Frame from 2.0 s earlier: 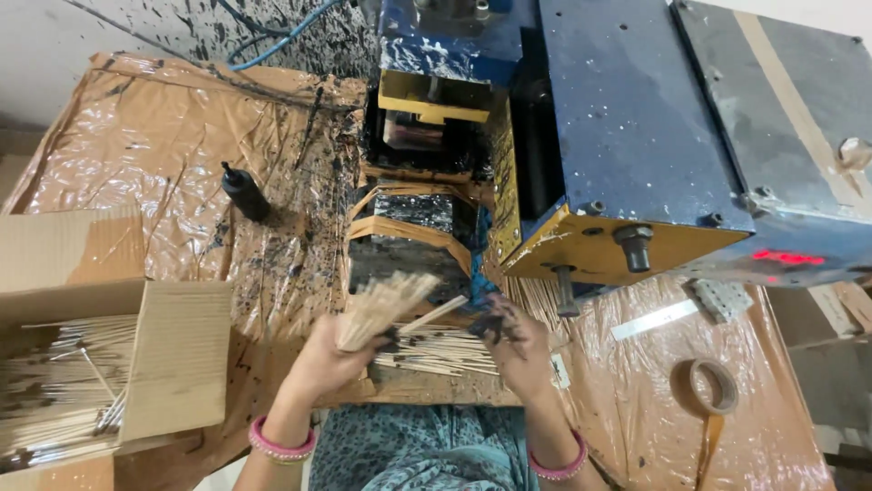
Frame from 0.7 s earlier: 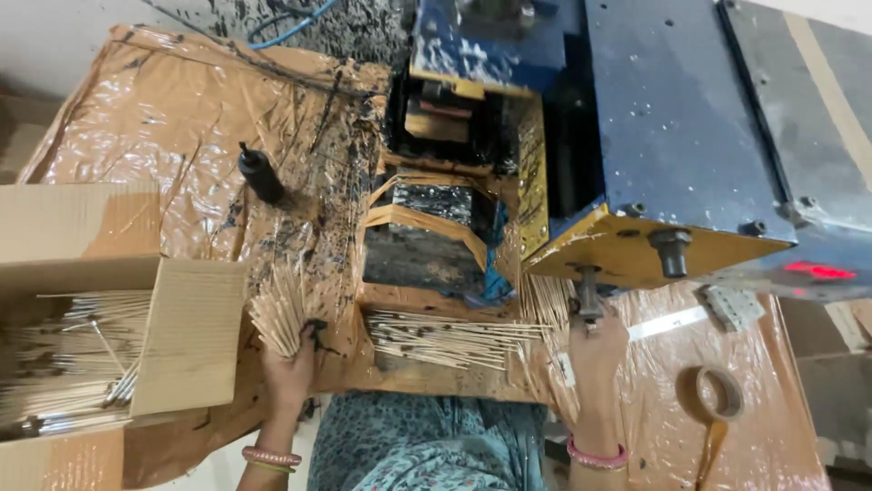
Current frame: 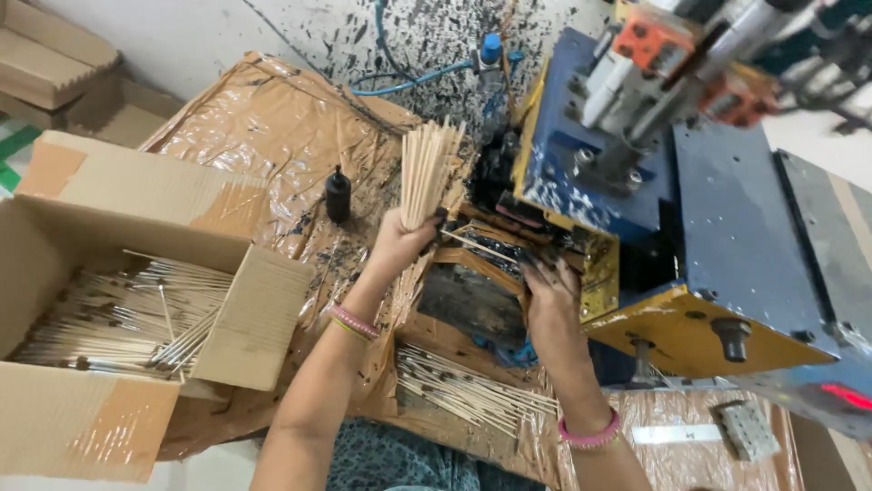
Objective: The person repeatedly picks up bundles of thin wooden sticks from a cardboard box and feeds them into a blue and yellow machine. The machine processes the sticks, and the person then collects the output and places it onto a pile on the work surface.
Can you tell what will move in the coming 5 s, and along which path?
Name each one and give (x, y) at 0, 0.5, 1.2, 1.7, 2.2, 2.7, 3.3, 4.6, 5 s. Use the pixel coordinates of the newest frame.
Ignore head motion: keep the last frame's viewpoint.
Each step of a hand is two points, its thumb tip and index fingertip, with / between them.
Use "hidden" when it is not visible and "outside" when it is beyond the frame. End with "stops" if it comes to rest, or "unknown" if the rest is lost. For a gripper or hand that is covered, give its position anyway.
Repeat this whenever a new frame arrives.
bundle of thin wooden sticks: (425, 177) (407, 188) (448, 313) (429, 180) (371, 233) (451, 340) (421, 171) (385, 184) (425, 178)
thin wooden stick: hidden hidden (493, 344) (486, 250) (519, 291) hidden hidden hidden hidden
thin wooden stick: hidden hidden hidden hidden hidden (485, 361) (464, 238) hidden hidden
left hand: (431, 227)/(433, 225) (429, 235)/(431, 239) (421, 340)/(431, 325) (437, 230)/(436, 233) (393, 274)/(403, 266) (423, 360)/(421, 345) (435, 222)/(437, 225) (409, 240)/(417, 238) (438, 224)/(441, 226)
right hand: (532, 289)/(524, 265) (545, 289)/(538, 271) (539, 360)/(542, 342) (541, 299)/(531, 271) (583, 351)/(580, 335) (531, 375)/(532, 360) (541, 301)/(533, 274) (529, 297)/(529, 278) (538, 299)/(539, 278)

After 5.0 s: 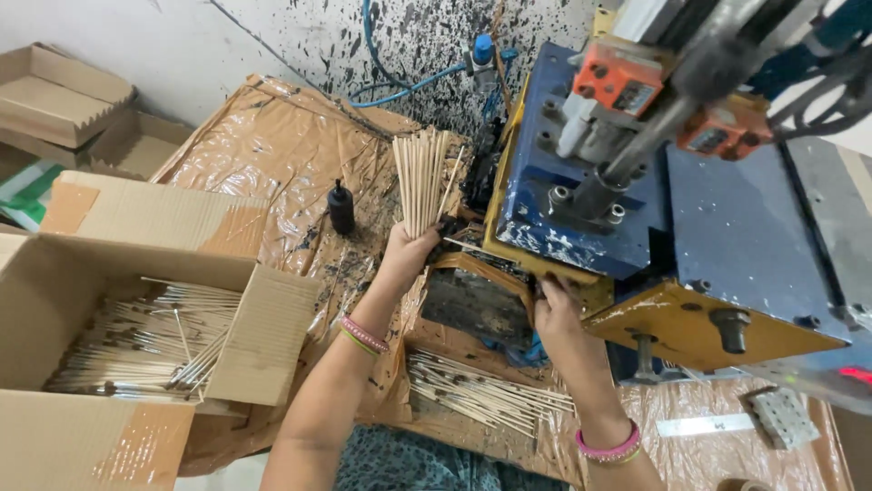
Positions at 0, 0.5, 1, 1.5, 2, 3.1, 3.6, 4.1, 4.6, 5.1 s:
bundle of thin wooden sticks: (421, 183) (340, 277) (404, 222) (435, 182) (342, 266) (426, 183) (312, 328) (409, 229) (422, 173) (327, 273)
thin wooden stick: hidden (390, 261) (470, 289) (462, 246) hidden hidden hidden hidden hidden hidden
thin wooden stick: hidden hidden hidden hidden hidden hidden hidden (472, 293) (463, 236) hidden
left hand: (437, 228)/(440, 230) (371, 311)/(380, 310) (415, 269)/(421, 264) (441, 227)/(446, 228) (371, 303)/(374, 293) (434, 230)/(436, 232) (341, 355)/(348, 342) (413, 275)/(420, 272) (433, 221)/(432, 227) (367, 305)/(375, 303)
right hand: (544, 298)/(544, 276) (633, 386)/(644, 368) (537, 320)/(531, 307) (542, 299)/(541, 279) (638, 384)/(647, 363) (542, 290)/(536, 272) (606, 390)/(620, 368) (546, 319)/(538, 306) (544, 294)/(544, 270) (633, 368)/(641, 356)

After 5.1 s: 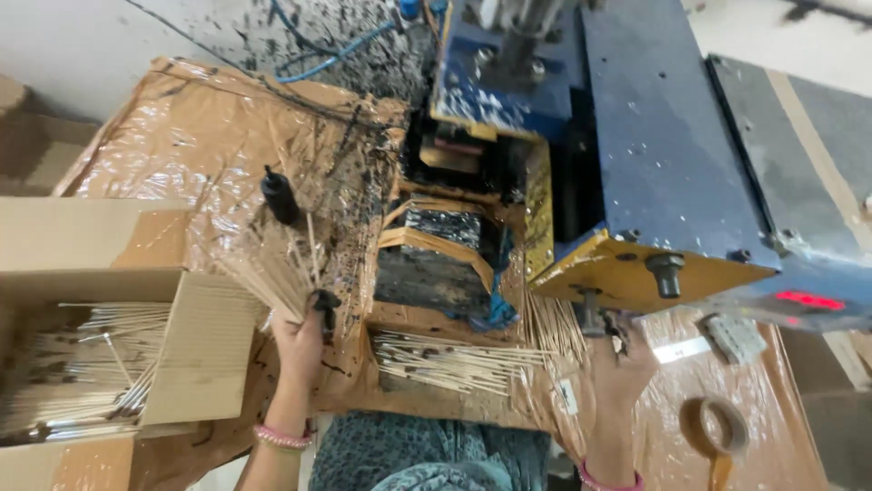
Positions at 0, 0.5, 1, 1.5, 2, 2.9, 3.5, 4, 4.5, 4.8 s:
bundle of thin wooden sticks: (270, 273) (363, 260) (361, 153) (287, 254) (397, 279) (321, 210) (411, 314) (354, 157) (301, 208) (317, 289)
thin wooden stick: (313, 250) (439, 310) (407, 218) hidden hidden hidden hidden hidden hidden hidden
thin wooden stick: hidden hidden hidden hidden (448, 317) (445, 239) hidden hidden hidden hidden
thin wooden stick: hidden hidden hidden hidden hidden hidden (466, 315) (415, 216) (465, 244) hidden
left hand: (320, 300)/(328, 297) (376, 304)/(383, 298) (382, 207)/(384, 209) (327, 284)/(336, 280) (394, 318)/(395, 315) (348, 242)/(356, 232) (388, 335)/(389, 331) (375, 207)/(377, 204) (337, 252)/(345, 249) (350, 319)/(362, 304)
right hand: (594, 325)/(600, 313) (509, 321)/(507, 302) (499, 269)/(493, 250) (580, 317)/(582, 307) (507, 325)/(502, 311) (538, 287)/(535, 280) (489, 324)/(482, 305) (501, 262)/(493, 238) (536, 293)/(531, 289) (564, 342)/(574, 318)

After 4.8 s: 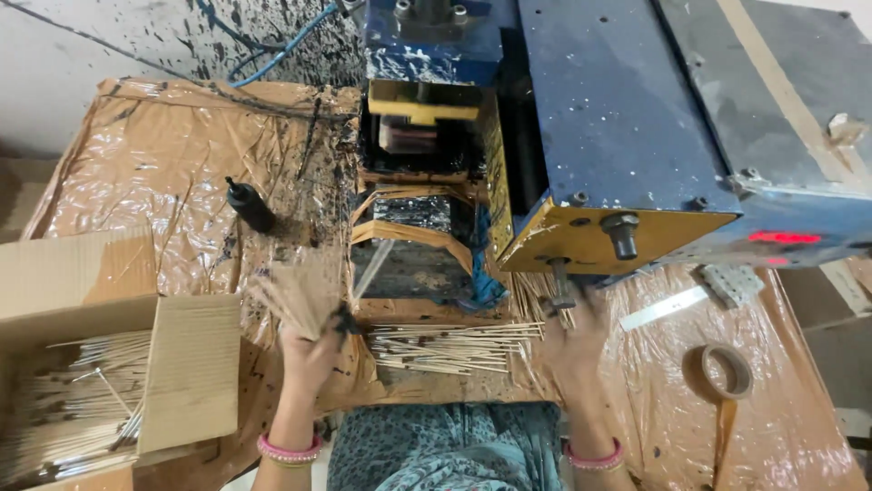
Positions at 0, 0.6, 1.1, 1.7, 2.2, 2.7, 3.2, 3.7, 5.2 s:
bundle of thin wooden sticks: (297, 297) (327, 147) (302, 168) (429, 312) (321, 152) (310, 209) (386, 318) (312, 144) (312, 147)
thin wooden stick: (371, 270) (404, 207) (403, 212) hidden hidden hidden hidden hidden hidden
thin wooden stick: hidden hidden hidden (475, 305) (401, 213) (424, 225) hidden hidden hidden
thin wooden stick: hidden hidden hidden hidden hidden hidden (425, 309) (392, 202) hidden
left hand: (336, 322)/(345, 305) (350, 198)/(355, 196) (335, 214)/(341, 209) (394, 327)/(396, 320) (342, 199)/(348, 195) (334, 239)/(338, 225) (367, 336)/(367, 339) (339, 195)/(346, 191) (340, 201)/(345, 198)
right hand: (555, 313)/(561, 288) (471, 222)/(450, 206) (482, 229)/(469, 214) (501, 311)/(502, 285) (472, 230)/(454, 214) (502, 246)/(493, 232) (491, 320)/(489, 291) (457, 225)/(440, 199) (456, 225)/(442, 215)

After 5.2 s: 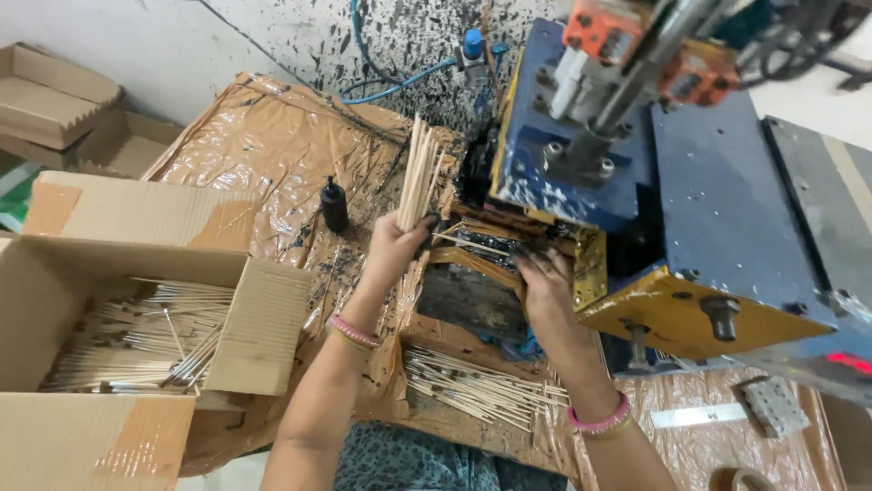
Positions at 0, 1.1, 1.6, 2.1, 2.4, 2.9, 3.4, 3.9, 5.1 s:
bundle of thin wooden sticks: (418, 175) (459, 379) (419, 183) (392, 205) (323, 298) (399, 235) (411, 179) (309, 315) (411, 178)
thin wooden stick: hidden (503, 357) (479, 254) (483, 252) hidden hidden hidden hidden hidden
thin wooden stick: hidden hidden hidden hidden (367, 284) (473, 295) (456, 241) hidden hidden
left hand: (427, 226)/(431, 224) (431, 364)/(415, 366) (429, 232)/(429, 236) (408, 256)/(414, 253) (362, 327)/(368, 322) (411, 283)/(418, 284) (428, 225)/(427, 233) (334, 345)/(331, 334) (428, 228)/(433, 232)
right hand: (523, 275)/(513, 263) (532, 361)/(538, 342) (534, 290)/(522, 266) (558, 304)/(552, 298) (622, 380)/(638, 365) (544, 323)/(540, 309) (533, 290)/(531, 272) (614, 383)/(618, 370) (536, 279)/(531, 261)

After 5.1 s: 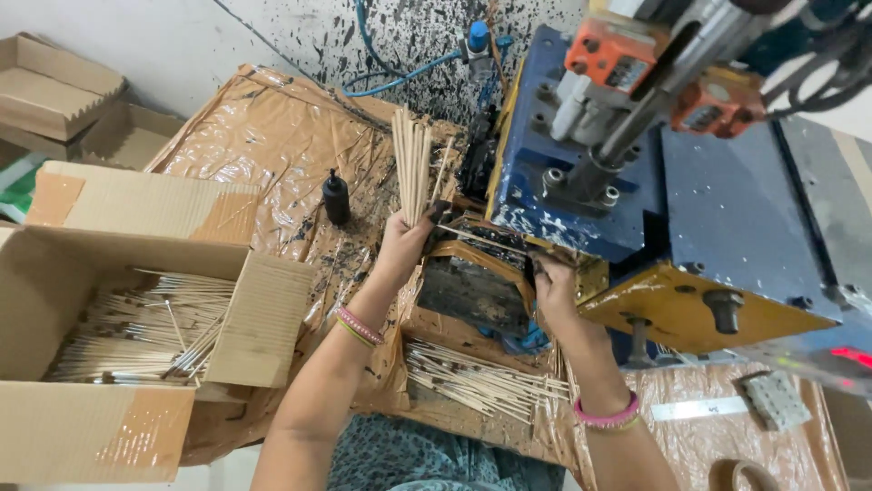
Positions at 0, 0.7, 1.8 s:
bundle of thin wooden sticks: (413, 169) (485, 363) (347, 313)
thin wooden stick: hidden (514, 357) (537, 292)
left hand: (430, 221)/(435, 225) (451, 355)/(444, 358) (351, 317)/(351, 312)
right hand: (539, 274)/(534, 255) (545, 372)/(545, 354) (595, 346)/(597, 336)

